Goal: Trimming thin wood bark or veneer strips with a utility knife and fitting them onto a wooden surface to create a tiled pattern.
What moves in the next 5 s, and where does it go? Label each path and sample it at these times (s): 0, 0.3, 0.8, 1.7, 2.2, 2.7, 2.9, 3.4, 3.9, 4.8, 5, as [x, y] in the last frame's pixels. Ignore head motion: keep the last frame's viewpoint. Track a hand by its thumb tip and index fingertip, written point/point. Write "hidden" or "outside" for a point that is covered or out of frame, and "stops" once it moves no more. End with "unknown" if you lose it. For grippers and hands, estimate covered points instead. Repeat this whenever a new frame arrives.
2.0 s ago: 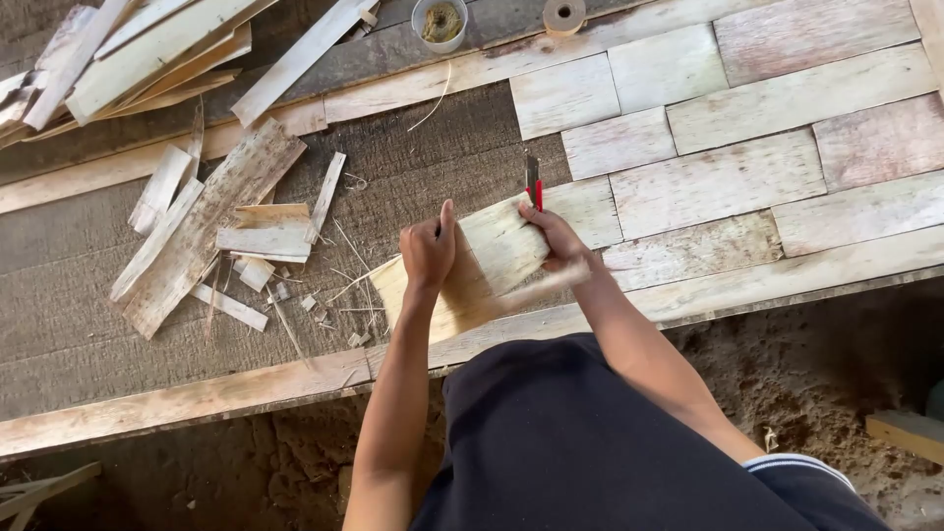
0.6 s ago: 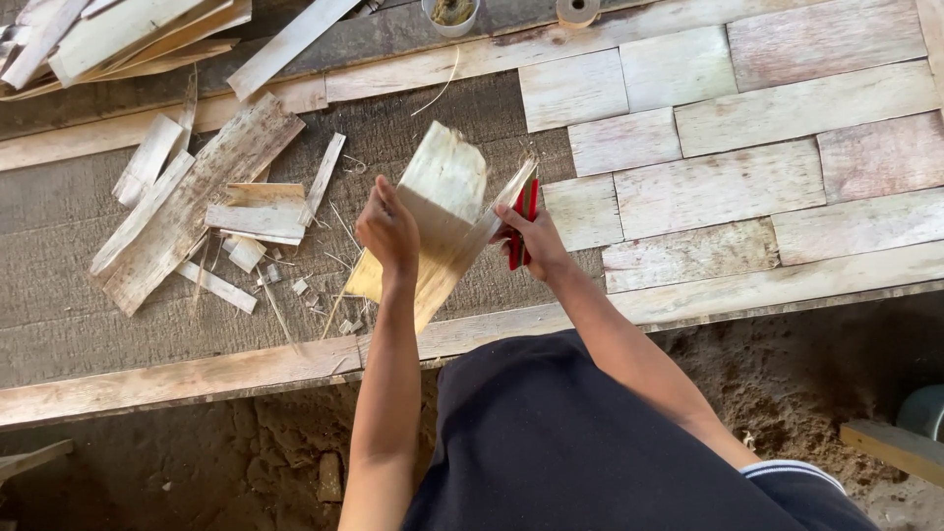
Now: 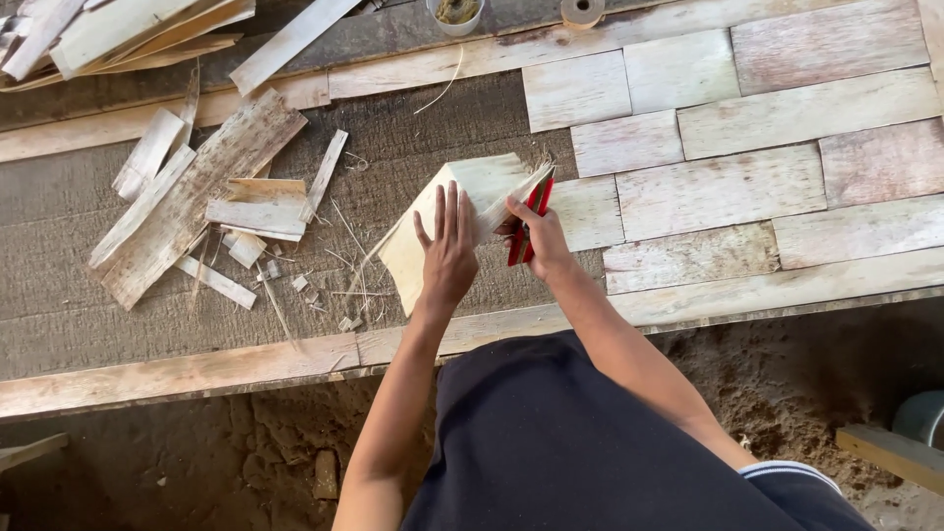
wide pale bark sheet with a frayed end: [450, 221] [454, 213] [464, 211] [484, 243] [482, 228] [470, 241] [470, 244] [470, 239] [471, 241] [417, 215] [393, 241]
red utility knife: [529, 220] [524, 224] [537, 219] [542, 201] [538, 223] [544, 198] [533, 199] [534, 210] [536, 211] [543, 208] [506, 224]
left hand: [450, 253]/[465, 193] [449, 252]/[459, 193] [470, 247]/[487, 200] [484, 270]/[485, 208] [471, 244]/[463, 212] [463, 235]/[432, 202] [467, 233]/[437, 201] [471, 228]/[448, 214] [466, 235]/[458, 225] [438, 249]/[452, 242] [430, 267]/[452, 244]
right hand: [507, 199]/[516, 211] [505, 199]/[506, 216] [521, 188]/[517, 205] [512, 200]/[513, 210] [526, 189]/[507, 208] [499, 228]/[516, 178] [486, 234]/[497, 186] [496, 231]/[507, 212] [497, 234]/[501, 216] [499, 219]/[509, 207] [463, 259]/[473, 227]

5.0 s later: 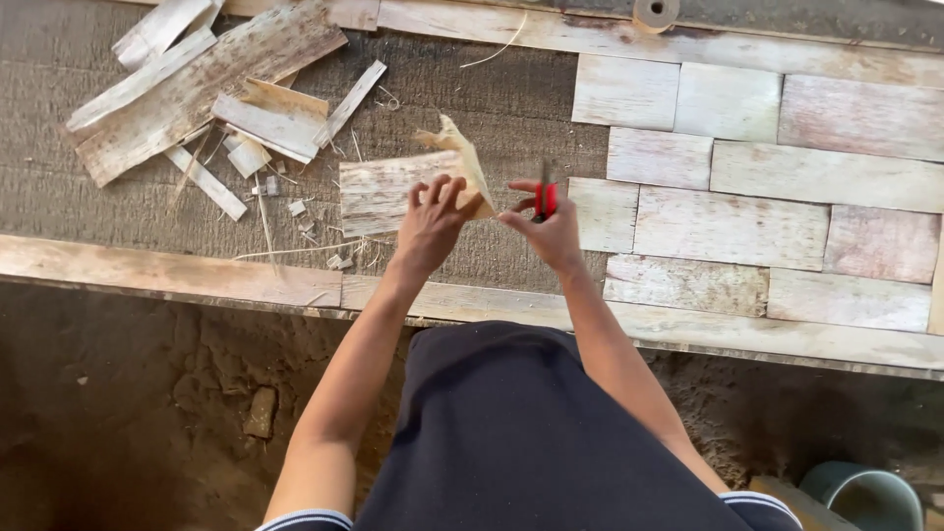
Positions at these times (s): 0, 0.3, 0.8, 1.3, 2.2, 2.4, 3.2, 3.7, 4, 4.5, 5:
wide pale bark sheet with a frayed end: [420, 184] [423, 195] [437, 203] [441, 208] [433, 194] [425, 181] [434, 182] stops
red utility knife: [546, 196] [519, 186] [521, 212] [498, 196] [494, 183] [475, 172] [458, 171] [453, 170] [452, 169] [454, 171] [456, 181]
left hand: [450, 222]/[479, 204] [436, 237]/[468, 207] [443, 240]/[428, 183] [448, 249]/[430, 183] [425, 251]/[423, 176] [417, 230]/[422, 164] [439, 221]/[440, 169] [438, 220]/[440, 170] [432, 220]/[439, 168] [425, 216]/[438, 166] [441, 218]/[438, 167]
right hand: [493, 220]/[509, 190] [489, 198]/[500, 188] [499, 206]/[509, 206] [481, 204]/[483, 203] [485, 199]/[489, 211] [467, 187]/[470, 202] [457, 186]/[466, 194] [449, 184]/[457, 193] [451, 186]/[460, 193] [451, 188]/[462, 192] [448, 202]/[462, 199]

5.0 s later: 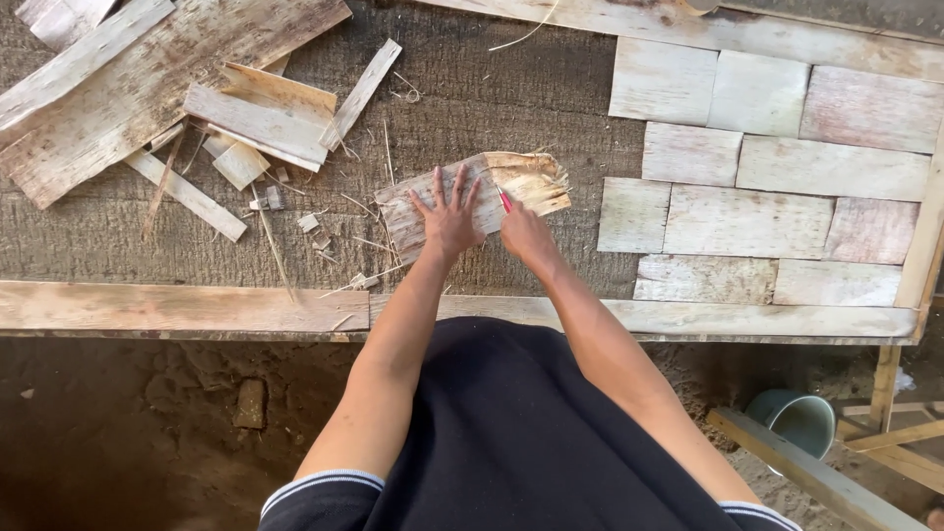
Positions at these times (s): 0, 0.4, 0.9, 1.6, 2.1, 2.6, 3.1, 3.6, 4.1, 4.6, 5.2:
red utility knife: [504, 202] [511, 220] [521, 248] [502, 188] [502, 185] [498, 185] [508, 202] [514, 221] [517, 234] [499, 173] [496, 171]
right hand: [500, 228]/[509, 219] [509, 241]/[516, 239] [523, 267]/[529, 269] [500, 207]/[509, 210] [500, 203]/[507, 207] [498, 205]/[502, 208] [504, 220]/[509, 222] [512, 238]/[516, 245] [513, 247]/[518, 255] [494, 193]/[503, 197] [492, 190]/[498, 194]

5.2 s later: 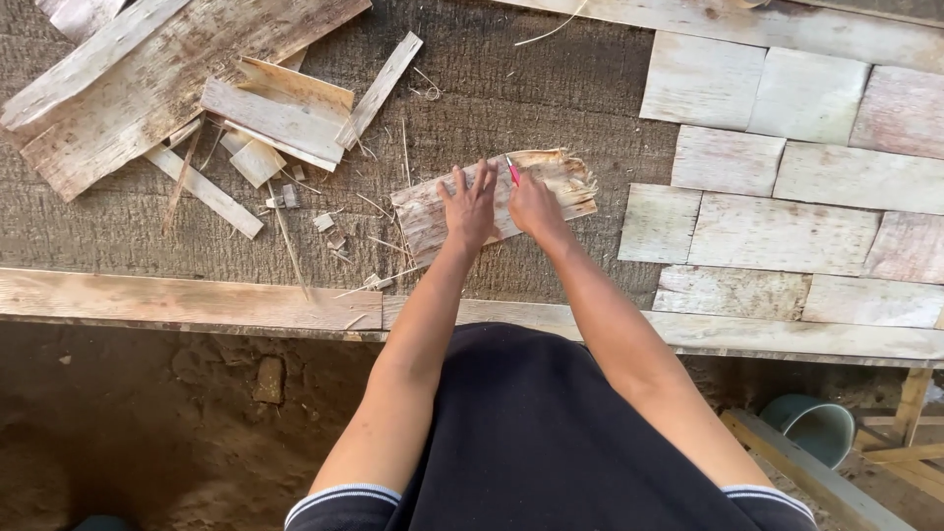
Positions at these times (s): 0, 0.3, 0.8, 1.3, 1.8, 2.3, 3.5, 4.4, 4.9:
wide pale bark sheet with a frayed end: [493, 202] [493, 201] [492, 202] [493, 201] [502, 221] [524, 240] [607, 270] [611, 286] [611, 283]
red utility knife: [513, 173] [512, 175] [512, 183] [531, 211] [595, 209] [645, 210] [723, 249] [683, 282] [690, 285]
left hand: [498, 243]/[493, 169] [499, 244]/[492, 170] [496, 243]/[491, 170] [498, 241]/[493, 166] [497, 191]/[497, 179] [526, 210]/[531, 205] [577, 228]/[577, 222] [606, 284]/[602, 256] [594, 307]/[597, 235]
right hand: [508, 193]/[515, 196] [509, 194]/[514, 196] [511, 206]/[515, 205] [518, 221]/[523, 231] [563, 207]/[581, 200] [612, 228]/[618, 221] [768, 236]/[709, 213] [693, 230]/[676, 231] [701, 234]/[685, 230]

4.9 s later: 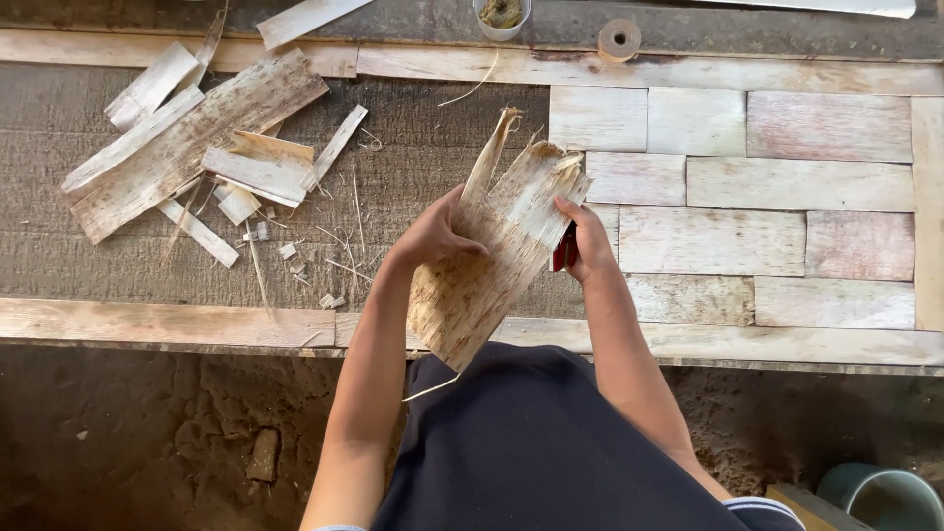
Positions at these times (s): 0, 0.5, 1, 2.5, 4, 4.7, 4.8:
wide pale bark sheet with a frayed end: [494, 251] [487, 237] [489, 211] [488, 242] [496, 234] stops
red utility knife: [565, 248] [552, 255] [559, 206] [560, 211] [574, 206] stops
left hand: [480, 272]/[476, 211] [488, 255]/[482, 196] [486, 240]/[475, 215] [486, 234]/[479, 210] [475, 214]/[466, 210] [466, 213]/[471, 203] [476, 215]/[477, 206]
right hand: [556, 196]/[554, 202] [545, 191]/[531, 212] [507, 235]/[540, 181] [511, 234]/[527, 218] [528, 229]/[545, 230] [543, 204]/[549, 213] [569, 193]/[540, 205]

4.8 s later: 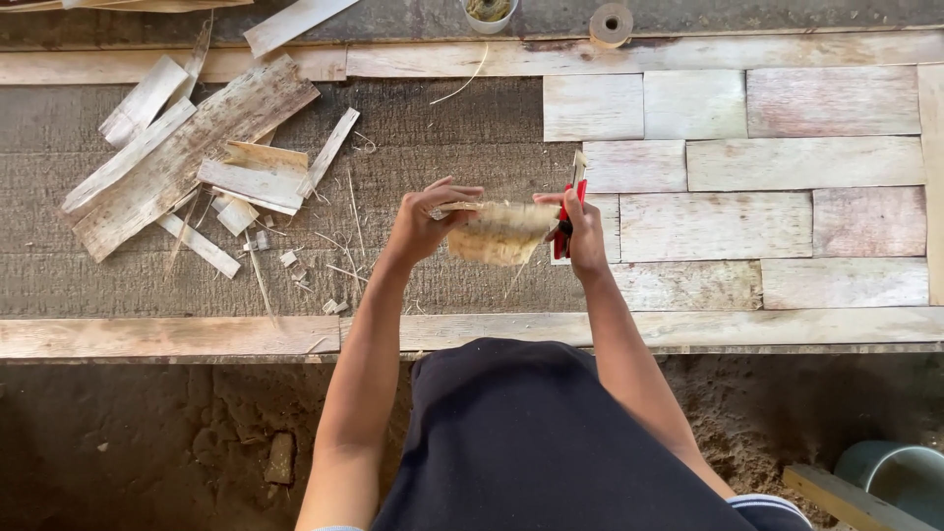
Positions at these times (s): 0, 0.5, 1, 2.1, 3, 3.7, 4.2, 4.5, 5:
wide pale bark sheet with a frayed end: [497, 227] [501, 211] [509, 208] [404, 207] [396, 203] stops
red utility knife: [569, 207] [574, 205] [607, 194] [545, 242] [466, 217] [413, 170] [412, 173] [416, 174] [402, 169]
left hand: [474, 214]/[474, 206] [473, 219]/[477, 205] [474, 221]/[468, 207] [432, 261]/[416, 224] [413, 244]/[386, 186] [409, 227]/[395, 174] [412, 229]/[398, 175] stops
right hand: [567, 187]/[538, 200] [543, 204]/[547, 201] [566, 190]/[584, 187] [520, 239]/[525, 235] [456, 222]/[461, 230] [412, 180]/[421, 189] [411, 186]/[422, 193] [416, 186]/[427, 193] [402, 185]/[414, 191]

